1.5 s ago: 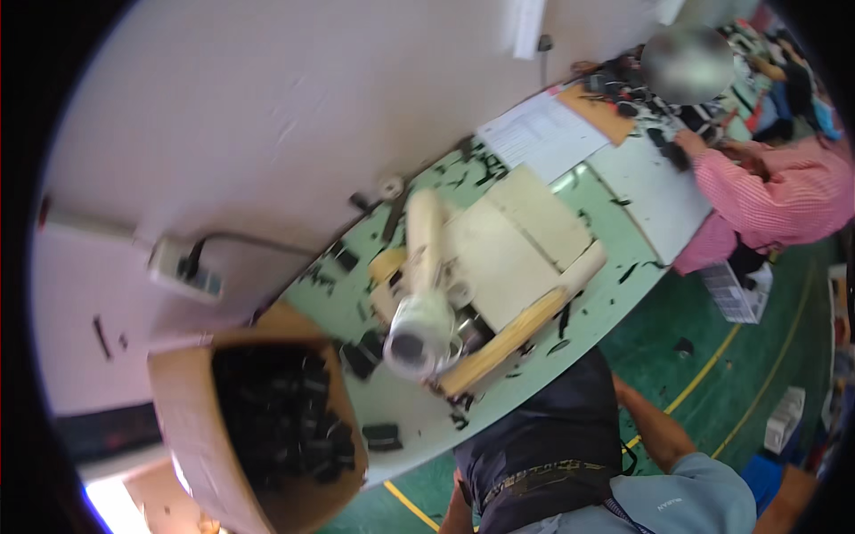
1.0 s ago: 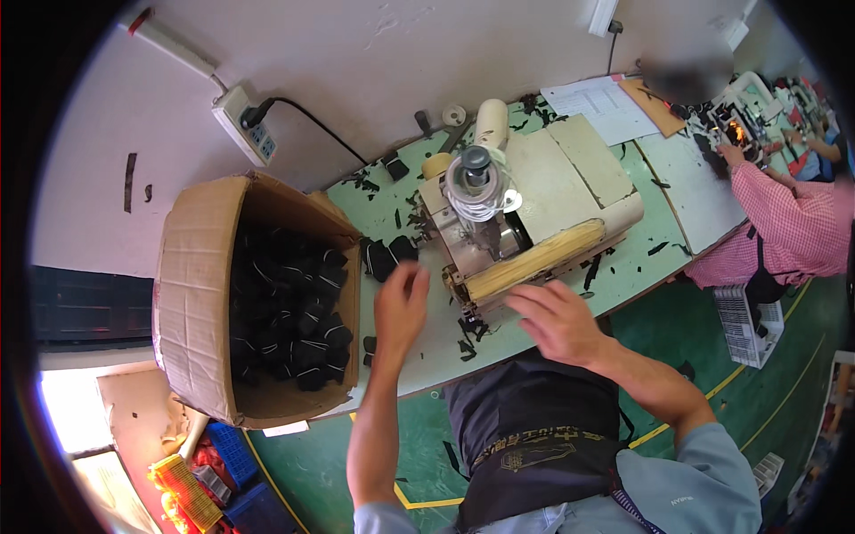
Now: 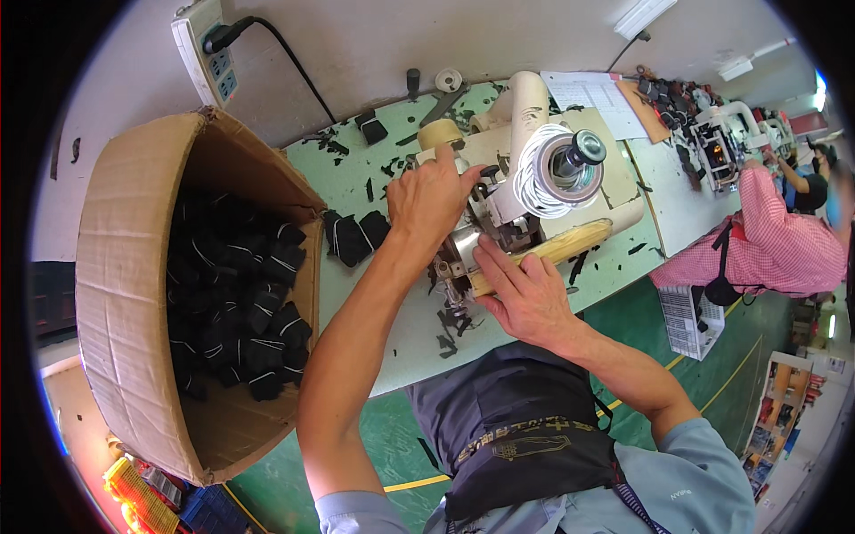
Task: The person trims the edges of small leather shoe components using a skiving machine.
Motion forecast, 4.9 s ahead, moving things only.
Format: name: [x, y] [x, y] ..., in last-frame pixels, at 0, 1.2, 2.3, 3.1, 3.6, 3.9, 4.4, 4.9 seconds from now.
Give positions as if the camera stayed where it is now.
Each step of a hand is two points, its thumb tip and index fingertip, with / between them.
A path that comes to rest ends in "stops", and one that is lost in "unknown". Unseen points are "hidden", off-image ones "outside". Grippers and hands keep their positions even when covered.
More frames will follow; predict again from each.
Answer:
stack of black leather pieces: [358, 351] [358, 351] [358, 351] [358, 351] [358, 351] [358, 351] [358, 351] [379, 356]
white elastic band: [347, 354] [347, 354] [347, 354] [347, 354] [347, 354] [347, 354] [347, 354] [374, 356]
left hand: [474, 172]/[444, 172] [488, 159]/[443, 180] [404, 165]/[397, 189] [382, 207]/[391, 222] [379, 210]/[389, 221] [393, 209]/[401, 213] [399, 229]/[385, 225] [386, 364]/[341, 340]
right hand: [488, 300]/[483, 251] [488, 301]/[481, 248] [487, 299]/[481, 249] [483, 303]/[479, 251] [482, 305]/[476, 254] [483, 303]/[480, 251] [485, 301]/[480, 248] [468, 343]/[460, 310]

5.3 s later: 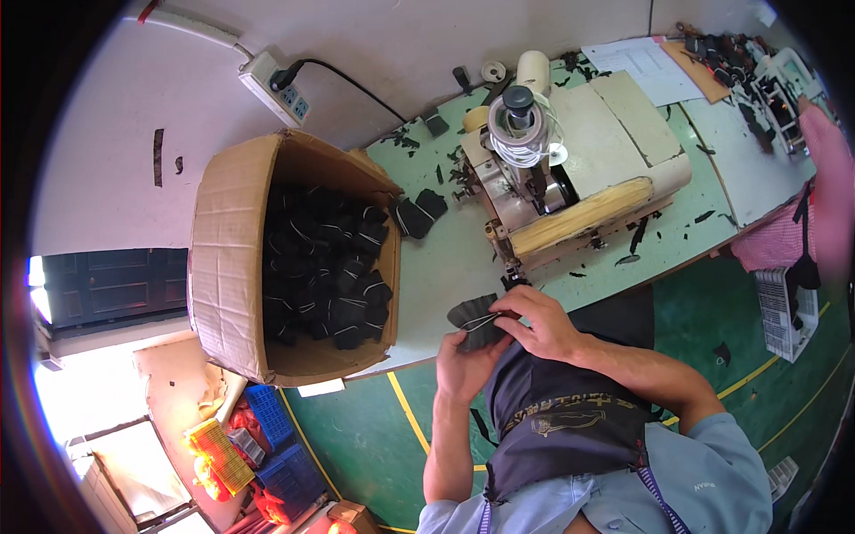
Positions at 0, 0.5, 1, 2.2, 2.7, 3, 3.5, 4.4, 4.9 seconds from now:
stack of black leather pieces: [477, 323] [488, 317] [515, 340] [503, 324] [507, 326] [504, 327] [500, 315] [450, 296] [442, 315]
white elastic band: [481, 320] [506, 317] [532, 314] hidden [575, 259] [575, 259] [575, 259] hidden hidden
left hand: [462, 333]/[484, 311] [499, 327]/[521, 324] [515, 365]/[515, 327] [497, 349]/[512, 325] [502, 354]/[516, 327] [502, 354]/[517, 329] [512, 340]/[513, 316] [478, 303]/[454, 293] [470, 319]/[456, 305]
right hand: [503, 325]/[500, 311] [518, 326]/[514, 317] [544, 281]/[555, 296] [688, 244]/[680, 241] [679, 229]/[671, 226] [680, 234]/[673, 233] [643, 292]/[642, 277] [460, 310]/[471, 274] [469, 314]/[477, 299]

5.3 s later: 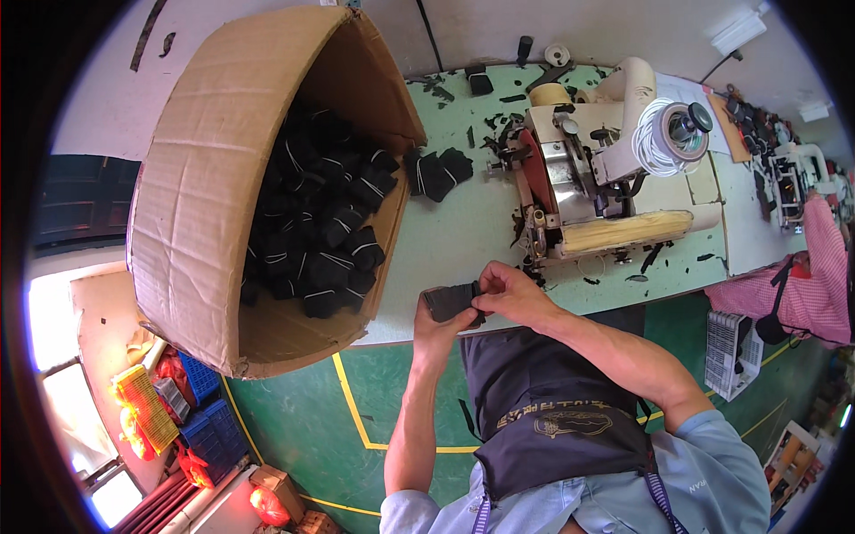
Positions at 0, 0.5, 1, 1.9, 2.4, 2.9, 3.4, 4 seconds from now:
stack of black leather pieces: [453, 302] [451, 300] [451, 297] [434, 312] [402, 328] [431, 326] [434, 329] [440, 319]
small black leather piece: hidden hidden [473, 282] [472, 255] stops
small black leather piece: hidden hidden hidden [456, 300] [434, 284] stops
left hand: [472, 310]/[451, 291] [471, 304]/[450, 289] [468, 299]/[450, 285] [449, 314]/[440, 298] [422, 322]/[403, 315] [457, 329]/[436, 314] [460, 332]/[440, 317] [458, 321]/[445, 308]
right hand: [475, 301]/[483, 292] [474, 296]/[482, 286] [477, 288]/[481, 280] [459, 302]/[448, 287] [436, 276]/[437, 264] [448, 324]/[455, 314] [452, 325]/[459, 317] [461, 311]/[458, 299]

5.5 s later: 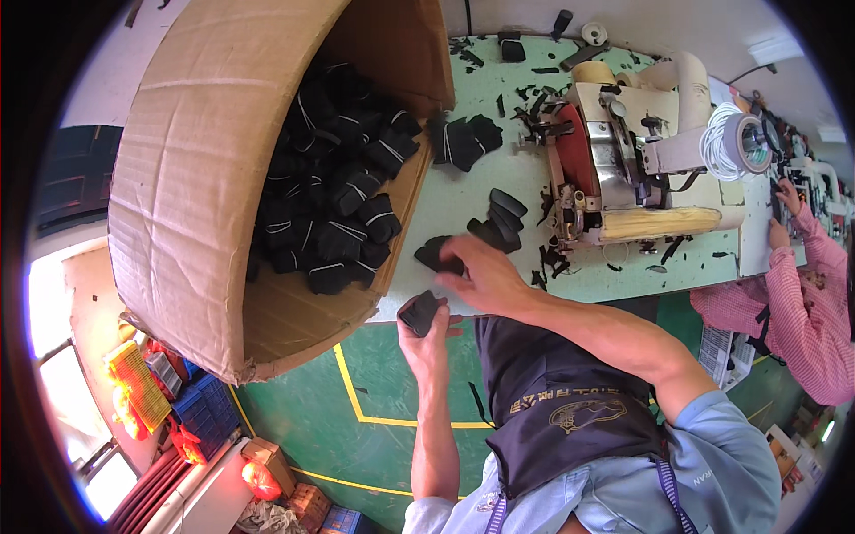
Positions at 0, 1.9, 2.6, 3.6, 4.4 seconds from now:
stack of black leather pieces: [419, 314] [427, 292] [452, 297] [487, 288] [542, 290]
left hand: [440, 306]/[425, 299] [449, 293]/[446, 280] [461, 298]/[467, 289] [501, 303]/[477, 252] [548, 315]/[543, 294]
right hand: [448, 261]/[453, 244] [495, 257]/[496, 238] [470, 292]/[459, 274] [492, 304]/[506, 288] [549, 301]/[561, 295]

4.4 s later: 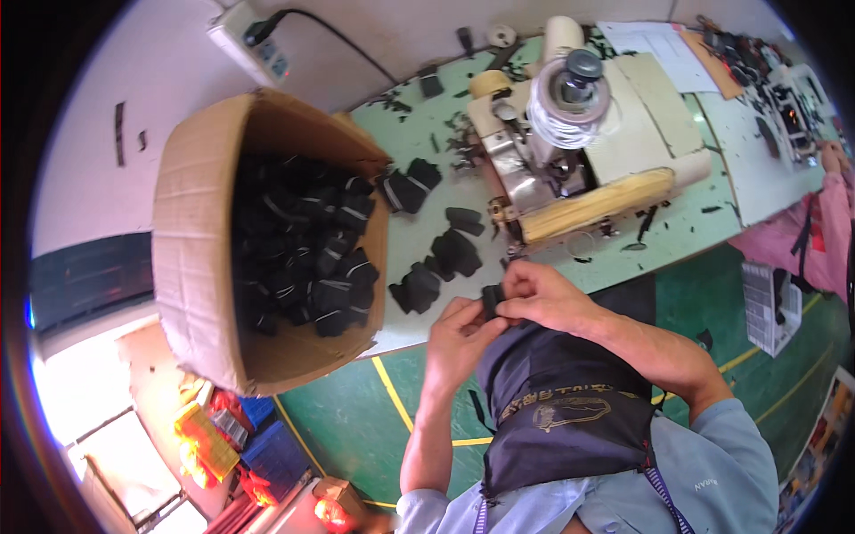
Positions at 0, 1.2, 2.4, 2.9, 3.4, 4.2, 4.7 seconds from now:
stack of black leather pieces: [492, 302] [469, 298] [536, 250] [512, 231] [515, 231] stops
small black leather piece: hidden [530, 254] [536, 247] [507, 218] [524, 209] [552, 195] [618, 257]
round dark machine adjustment knob: [583, 65] [583, 65] [583, 65] [583, 65] [552, 81] [515, 104] [515, 104]
left hand: [503, 323]/[497, 305] [471, 299]/[479, 288] [531, 261]/[531, 234] [512, 212]/[507, 223] [516, 209]/[512, 222] [515, 203]/[517, 217] [510, 226]/[512, 225]
right hand: [498, 311]/[510, 302] [537, 258]/[527, 244] [551, 252]/[551, 233] [620, 144]/[624, 135] [544, 125]/[551, 50] [598, 196]/[592, 180] [657, 220]/[653, 206]

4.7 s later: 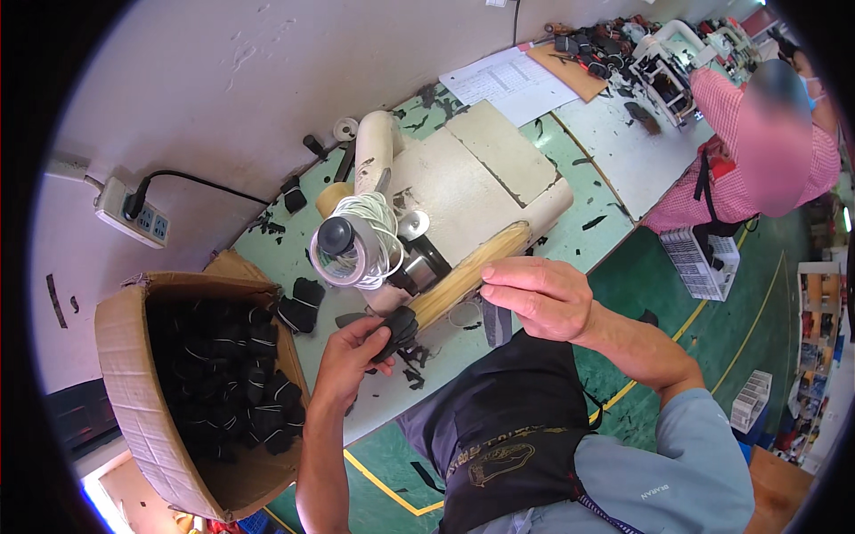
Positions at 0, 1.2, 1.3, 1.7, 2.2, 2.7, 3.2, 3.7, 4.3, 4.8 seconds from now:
stack of black leather pieces: [398, 328] [393, 333] [394, 329] [392, 329] [391, 326] [392, 327] [393, 331] [393, 335] [400, 358] [406, 359]
small black leather piece: [497, 320] [295, 199] [293, 200] [295, 193] [261, 229] [281, 210] [298, 195] [313, 182] stops
small black leather piece: hidden hidden hidden [397, 302] [396, 306] [401, 299] [428, 282] [490, 279] [506, 313] [498, 303]
left hand: [385, 330]/[390, 324] [386, 308]/[389, 320] [385, 309]/[389, 320] [384, 311]/[387, 321] [380, 310]/[386, 323] [383, 305]/[390, 316] [384, 307]/[390, 324] [383, 332]/[388, 330] [389, 359]/[395, 352] [396, 359]/[401, 352]
right hand: [505, 293]/[491, 288] [357, 262]/[362, 247] [364, 259]/[353, 243] [356, 264]/[374, 227] [339, 260]/[352, 245] [464, 273]/[448, 265] [444, 277]/[437, 272] [475, 283]/[468, 277] [524, 298]/[520, 288] [511, 297]/[501, 295]

